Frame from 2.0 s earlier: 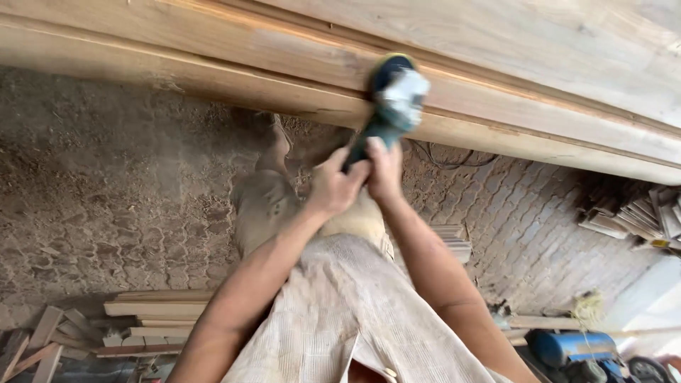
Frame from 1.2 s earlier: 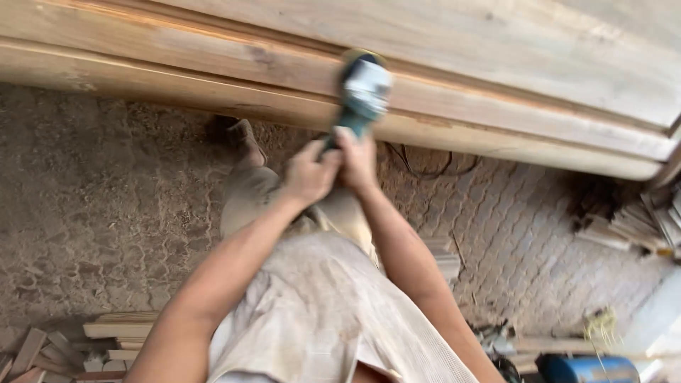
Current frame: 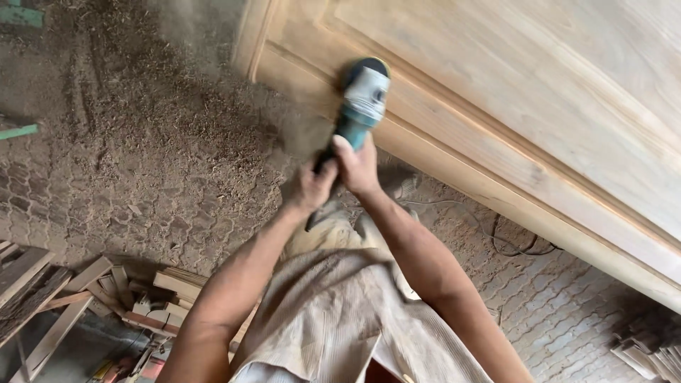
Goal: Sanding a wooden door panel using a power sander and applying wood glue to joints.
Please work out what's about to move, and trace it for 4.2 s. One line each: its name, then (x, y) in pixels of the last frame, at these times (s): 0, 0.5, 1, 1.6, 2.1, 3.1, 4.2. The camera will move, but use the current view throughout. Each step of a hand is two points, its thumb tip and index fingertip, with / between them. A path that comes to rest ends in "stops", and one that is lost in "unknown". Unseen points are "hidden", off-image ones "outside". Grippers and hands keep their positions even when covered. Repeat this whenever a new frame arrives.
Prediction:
teal and silver disc sander: (360, 112) (368, 107) (325, 99) (575, 227) (464, 165) (293, 83) (504, 196)
left hand: (344, 162)/(342, 165) (342, 151)/(340, 157) (314, 138)/(318, 147) (552, 254)/(535, 240) (435, 204)/(420, 204) (274, 137)/(286, 122) (469, 234)/(464, 220)
right hand: (324, 134)/(338, 130) (342, 129)/(349, 128) (300, 120)/(318, 117) (550, 231)/(531, 233) (438, 180)/(437, 178) (272, 113)/(289, 107) (478, 204)/(477, 206)

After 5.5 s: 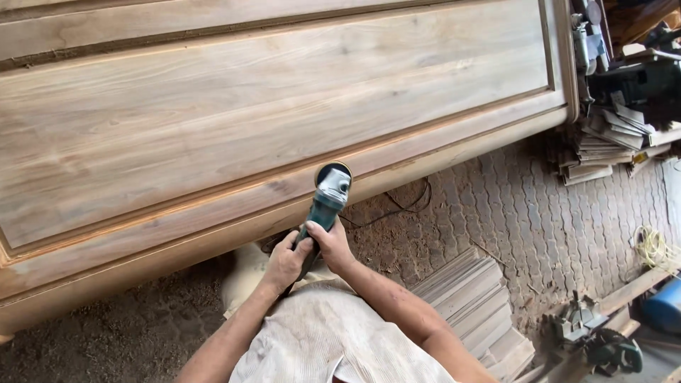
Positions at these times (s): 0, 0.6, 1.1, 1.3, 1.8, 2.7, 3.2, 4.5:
teal and silver disc sander: (329, 199) (152, 48) (364, 5) outside outside outside outside outside
left hand: (317, 240)/(313, 245) (162, 88)/(174, 92) (375, 36)/(373, 51) (445, 25)/(433, 39) (403, 23)/(398, 32) (449, 10)/(448, 26) outside/(528, 4) (531, 6)/(521, 12)
right hand: (302, 222)/(313, 220) (145, 75)/(158, 88) (359, 23)/(353, 35) (438, 11)/(427, 22) (397, 8)/(388, 20) (426, 6)/(413, 20) outside/(520, 2) (519, 8)/(515, 19)

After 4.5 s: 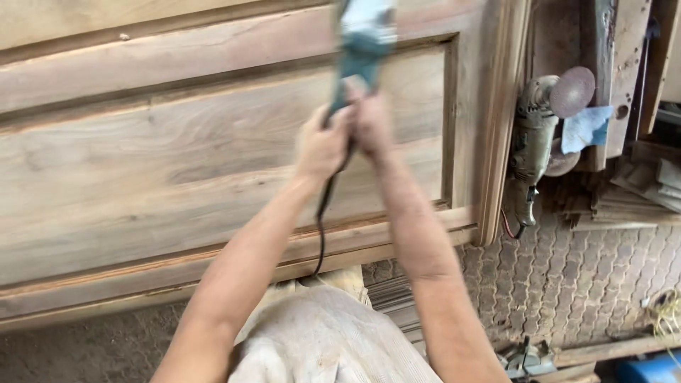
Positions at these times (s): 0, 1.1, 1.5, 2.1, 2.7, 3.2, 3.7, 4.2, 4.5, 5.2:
teal and silver disc sander: (363, 48) (453, 58) (244, 89) outside (139, 112) (105, 114) outside outside outside outside
left hand: (349, 108)/(348, 105) (432, 115)/(421, 102) (244, 147)/(252, 146) outside/(15, 213) (139, 171)/(154, 175) (88, 175)/(119, 163) outside outside outside outside
right hand: (353, 92)/(348, 108) (447, 87)/(432, 90) (244, 112)/(249, 115) outside/(19, 159) (145, 146)/(152, 138) (128, 133)/(127, 142) outside outside outside outside

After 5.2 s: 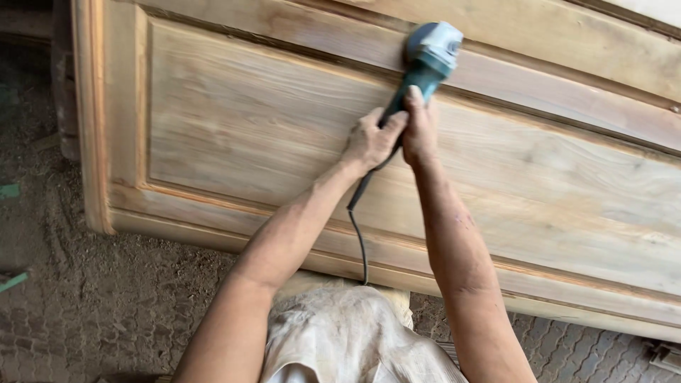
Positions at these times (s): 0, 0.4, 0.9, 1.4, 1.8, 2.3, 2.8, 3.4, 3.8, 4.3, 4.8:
teal and silver disc sander: (428, 66) (213, 22) (432, 72) (261, 30) (253, 36) (142, 7) (338, 43) (454, 90) (239, 38) (237, 35) outside
left hand: (410, 116)/(400, 125) (202, 76)/(224, 87) (398, 115)/(390, 124) (248, 83)/(255, 101) (232, 89)/(243, 105) (132, 62)/(153, 66) (318, 93)/(315, 109) (424, 130)/(413, 139) (221, 91)/(227, 106) (209, 84)/(218, 101) (108, 64)/(121, 79)
right hand: (414, 90)/(410, 93) (210, 55)/(216, 59) (427, 102)/(422, 98) (250, 61)/(258, 60) (245, 68)/(252, 73) (127, 34)/(148, 40) (322, 70)/(326, 71) (445, 117)/(435, 117) (221, 66)/(229, 66) (231, 67)/(238, 70) (67, 32)/(85, 40)

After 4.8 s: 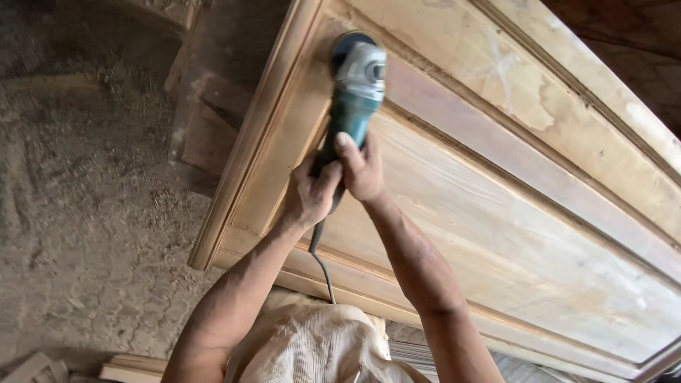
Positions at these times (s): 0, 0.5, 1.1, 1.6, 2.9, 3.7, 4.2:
teal and silver disc sander: (355, 96) (341, 66) (301, 159) (340, 303) (311, 284) (386, 339) (462, 278)
left hand: (342, 160)/(342, 171) (334, 132)/(331, 145) (299, 213)/(301, 219) (343, 349)/(336, 339) (333, 328)/(327, 312) outside/(355, 356) (431, 311)/(425, 287)
right hand: (328, 131)/(331, 134) (319, 97)/(326, 101) (280, 194)/(289, 192) (320, 349)/(327, 330) (304, 326)/(306, 311) (378, 352)/(364, 334) (400, 378)/(412, 364)

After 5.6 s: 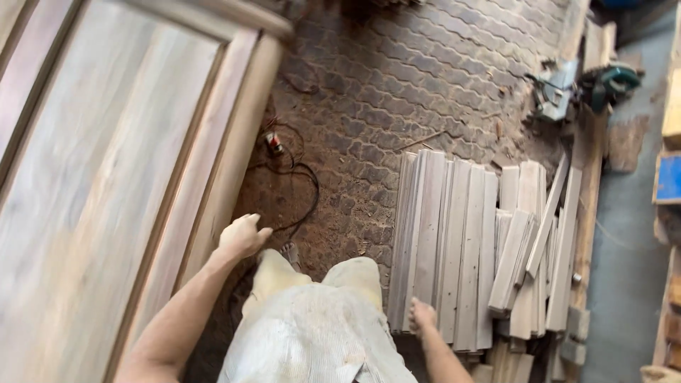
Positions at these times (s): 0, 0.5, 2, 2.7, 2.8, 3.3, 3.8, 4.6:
left hand: (269, 232)/(256, 218) (382, 154)/(359, 162) outside outside outside outside outside outside
right hand: (415, 299)/(411, 310) (416, 215)/(416, 224) outside outside outside outside outside outside

